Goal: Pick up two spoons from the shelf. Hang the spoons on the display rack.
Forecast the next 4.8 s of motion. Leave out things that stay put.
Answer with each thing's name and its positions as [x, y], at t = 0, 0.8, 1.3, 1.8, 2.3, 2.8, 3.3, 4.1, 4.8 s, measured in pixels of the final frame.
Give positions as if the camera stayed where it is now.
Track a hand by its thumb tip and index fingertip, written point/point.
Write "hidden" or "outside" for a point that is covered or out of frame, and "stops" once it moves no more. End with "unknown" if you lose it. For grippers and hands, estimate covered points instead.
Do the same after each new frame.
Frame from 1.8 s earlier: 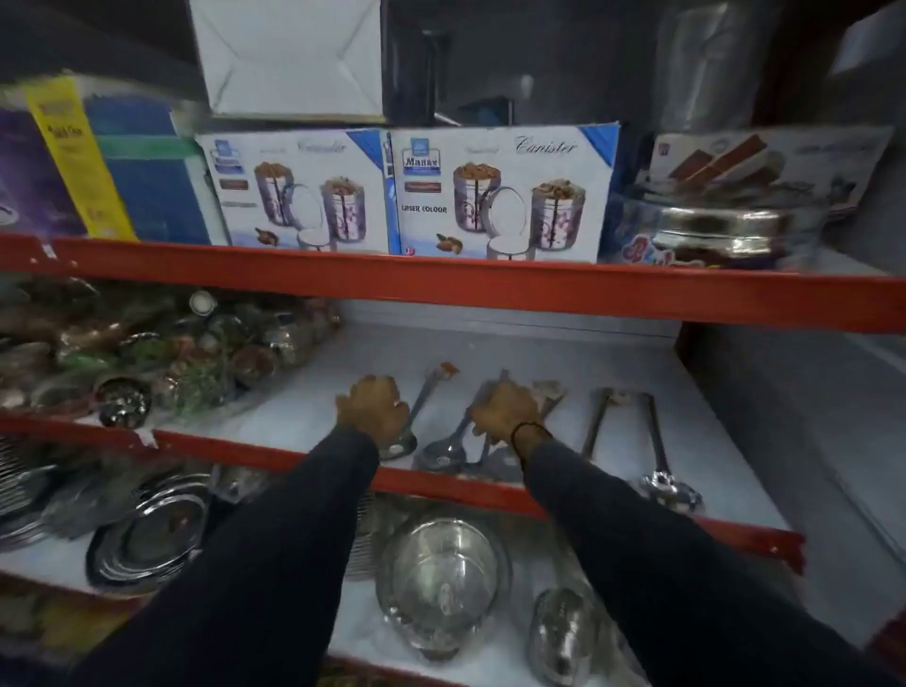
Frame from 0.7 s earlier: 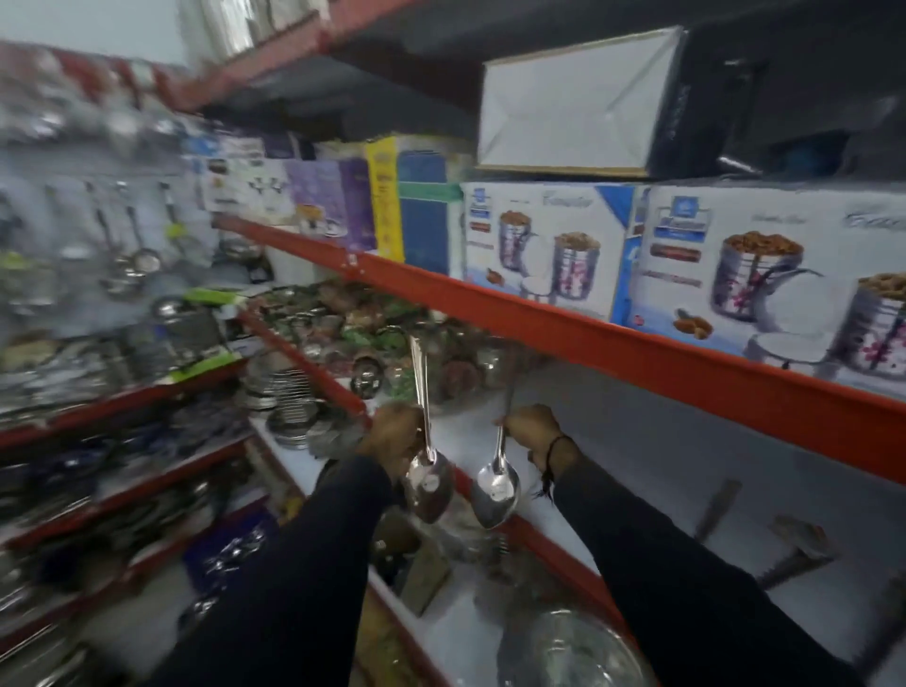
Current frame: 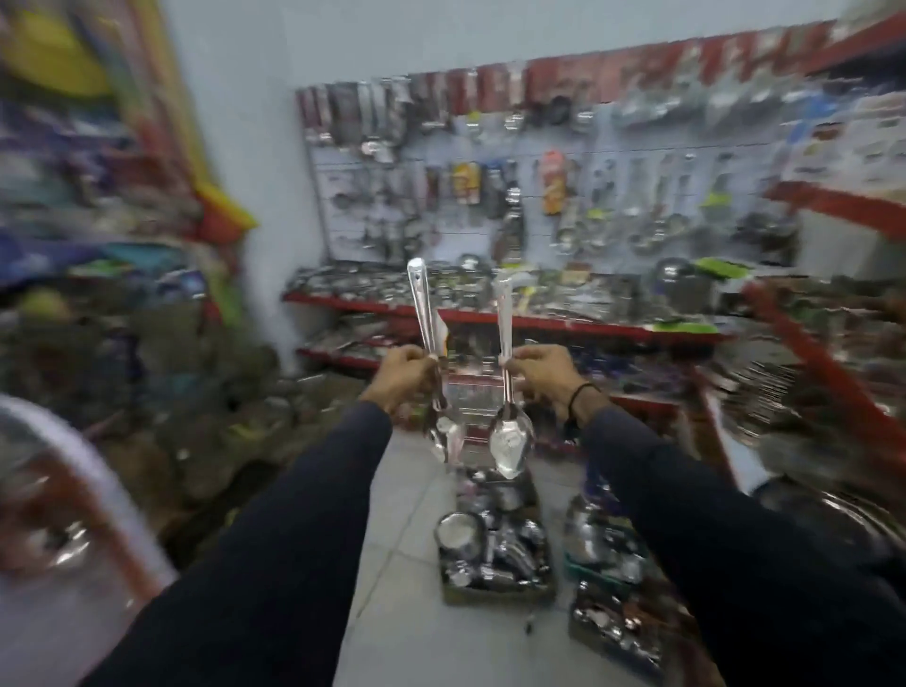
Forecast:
steel serving spoon: [435, 371] outside outside outside outside outside outside outside outside
steel serving spoon: [507, 378] outside outside outside outside outside outside outside outside
left hand: [431, 367]/[436, 374] outside outside outside outside outside outside outside outside
right hand: [501, 370]/[505, 366] outside outside outside outside outside outside outside outside

